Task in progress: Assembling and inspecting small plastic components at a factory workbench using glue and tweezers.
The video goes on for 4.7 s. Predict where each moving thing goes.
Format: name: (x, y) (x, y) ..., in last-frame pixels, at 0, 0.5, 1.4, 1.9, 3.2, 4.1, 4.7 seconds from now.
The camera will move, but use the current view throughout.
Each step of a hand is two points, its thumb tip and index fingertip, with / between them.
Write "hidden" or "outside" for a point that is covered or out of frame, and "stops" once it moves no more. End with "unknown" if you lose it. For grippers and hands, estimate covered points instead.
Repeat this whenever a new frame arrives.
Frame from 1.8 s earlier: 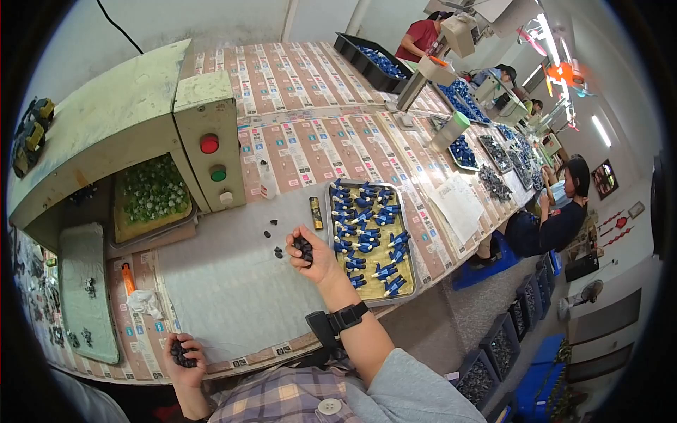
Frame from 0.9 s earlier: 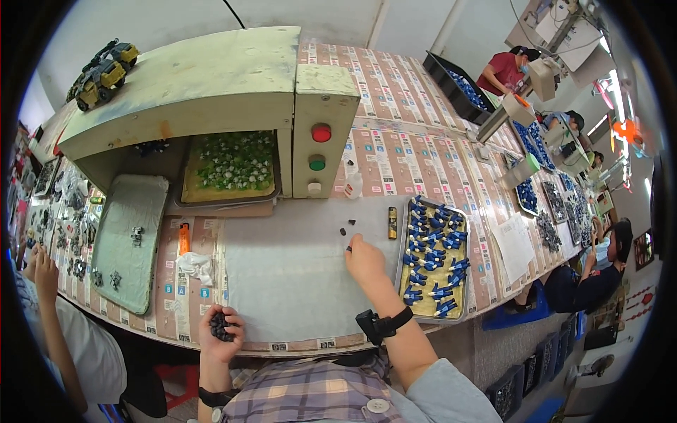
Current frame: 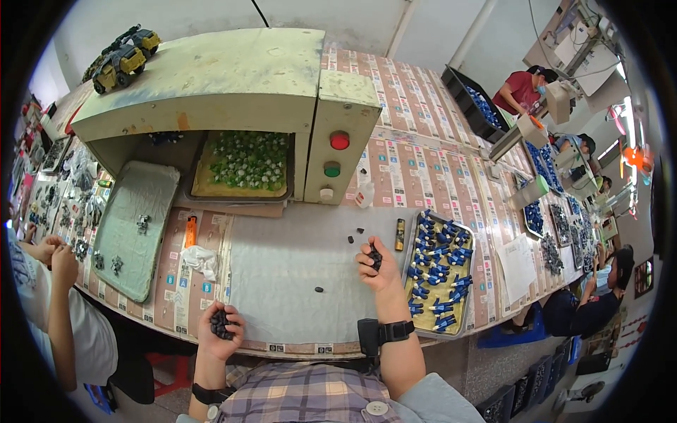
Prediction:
handful of small black plastic parts: (220, 324) (219, 324) (221, 330) (226, 330) (176, 393) outside hidden
smaller handful of black plastic parts: (374, 257) (356, 241) (348, 278) (334, 292) (214, 342) hidden hidden
left hand: (216, 303)/(217, 306) (215, 304)/(216, 307) (215, 308)/(217, 312) (219, 308)/(221, 312) (163, 377)/(164, 382) outside unknown
right hand: (377, 239)/(369, 241) (351, 238)/(356, 236) (345, 256)/(338, 262) (325, 291)/(327, 284) (202, 329)/(204, 334) unknown

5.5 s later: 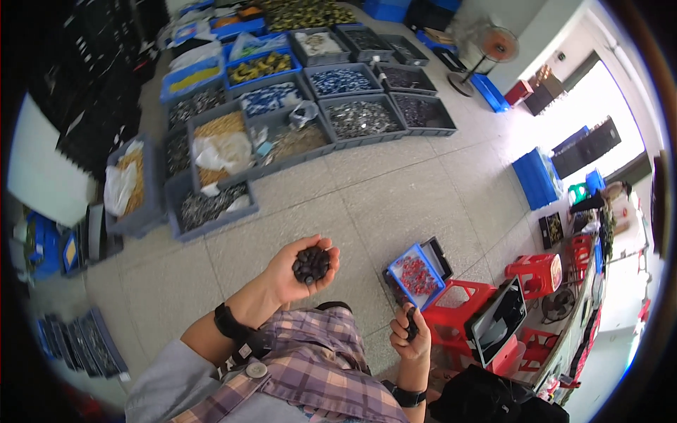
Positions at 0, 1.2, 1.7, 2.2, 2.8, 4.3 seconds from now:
handful of small black plastic parts: (311, 264) (450, 84) (425, 102) (415, 112) stops
smaller handful of black plastic parts: (410, 324) (491, 111) (470, 113) (447, 119) stops
left hand: (317, 236)/(322, 245) (446, 81)/(450, 81) (421, 101)/(424, 100) (411, 111)/(414, 110) stops
right hand: (419, 309)/(410, 310) (490, 109)/(487, 110) (469, 111)/(468, 114) (446, 117)/(446, 120) stops

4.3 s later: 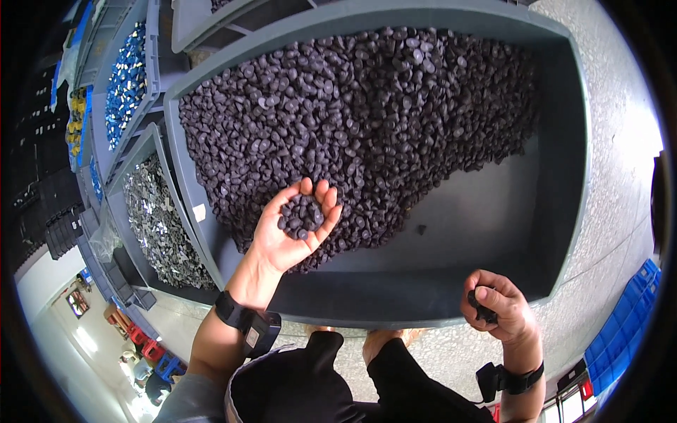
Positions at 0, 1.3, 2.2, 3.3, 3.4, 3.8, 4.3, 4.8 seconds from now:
smaller handful of black plastic parts: (482, 307) (268, 6) outside hidden hidden hidden hidden hidden
left hand: (297, 188)/(302, 184) (215, 220)/(248, 206) (230, 383)/(231, 380) (214, 399)/(234, 395) outside outside outside (162, 407)/(170, 416)
right hand: (481, 287)/(473, 293) outside outside (377, 406)/(386, 401) outside/(386, 416) outside (219, 407)/(229, 401) (169, 390)/(170, 364)

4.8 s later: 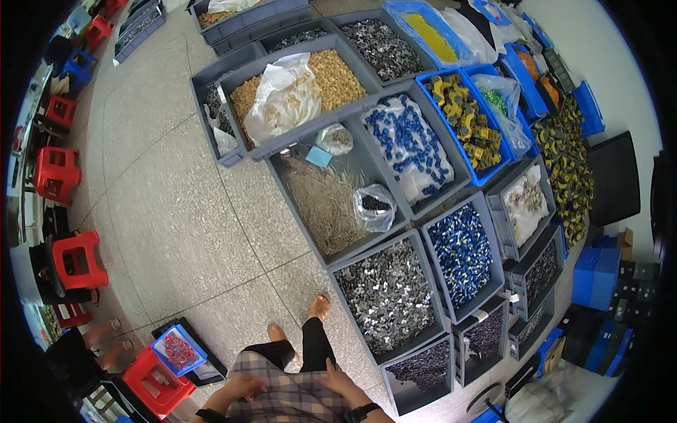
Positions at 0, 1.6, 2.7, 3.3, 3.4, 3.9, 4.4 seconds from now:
left hand: (262, 379)/(263, 390) (135, 173)/(130, 183) (126, 155)/(124, 158) (119, 135)/(110, 138) (120, 136)/(111, 140) (133, 159)/(135, 166) (106, 164)/(116, 170)
right hand: (315, 377)/(330, 359) (189, 199)/(214, 204) (172, 194)/(189, 197) (158, 149)/(164, 151) (166, 148)/(171, 150) (171, 128)/(176, 135) (157, 120)/(160, 124)

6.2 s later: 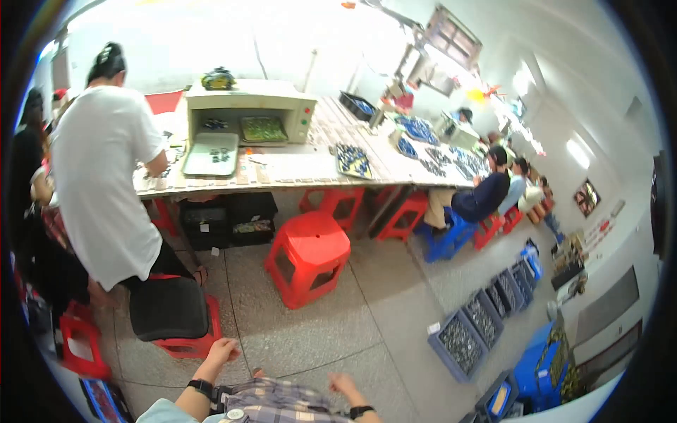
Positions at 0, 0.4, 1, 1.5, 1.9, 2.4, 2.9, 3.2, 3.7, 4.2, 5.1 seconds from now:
left hand: (234, 341)/(238, 344) (255, 294)/(258, 297) (223, 247)/(226, 250) (208, 305)/(212, 308) (264, 421)/(272, 422) (236, 394)/(246, 398) (214, 392)/(219, 393) outside unknown
right hand: (326, 377)/(328, 387) (346, 322)/(344, 331) (306, 242)/(303, 245) (268, 247)/(265, 249) (230, 263)/(229, 265) (203, 188)/(204, 190) (181, 313)/(183, 315) (146, 388)/(149, 387) (108, 403)/(111, 401) unknown

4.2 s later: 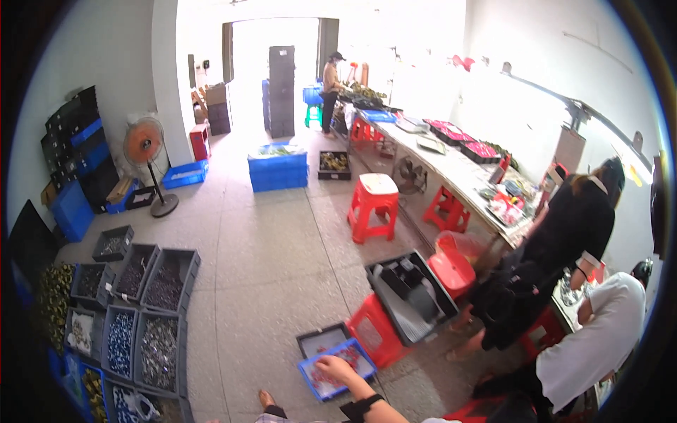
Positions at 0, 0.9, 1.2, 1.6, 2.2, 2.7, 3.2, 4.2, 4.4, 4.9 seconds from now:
small black-handled metal snips: hidden (485, 196) (485, 196) (485, 196) (485, 196) (487, 197) (449, 181) (303, 238) (277, 282) (246, 390)
left hand: (213, 419)/(220, 422) (268, 210)/(269, 214) (314, 186)/(315, 190) (356, 198)/(356, 203) (415, 178)/(413, 184) (444, 174)/(443, 181) (450, 182)/(449, 190) (307, 250)/(295, 252) (282, 297)/(271, 299) (268, 402)/(257, 405)
right hand: (315, 367)/(316, 366) (335, 231)/(337, 234) (375, 210)/(378, 214) (457, 195)/(457, 197) (486, 204)/(488, 205) (481, 201)/(486, 204) (442, 183)/(442, 186) (300, 244)/(301, 240) (273, 287)/(273, 281) (240, 388)/(238, 378)

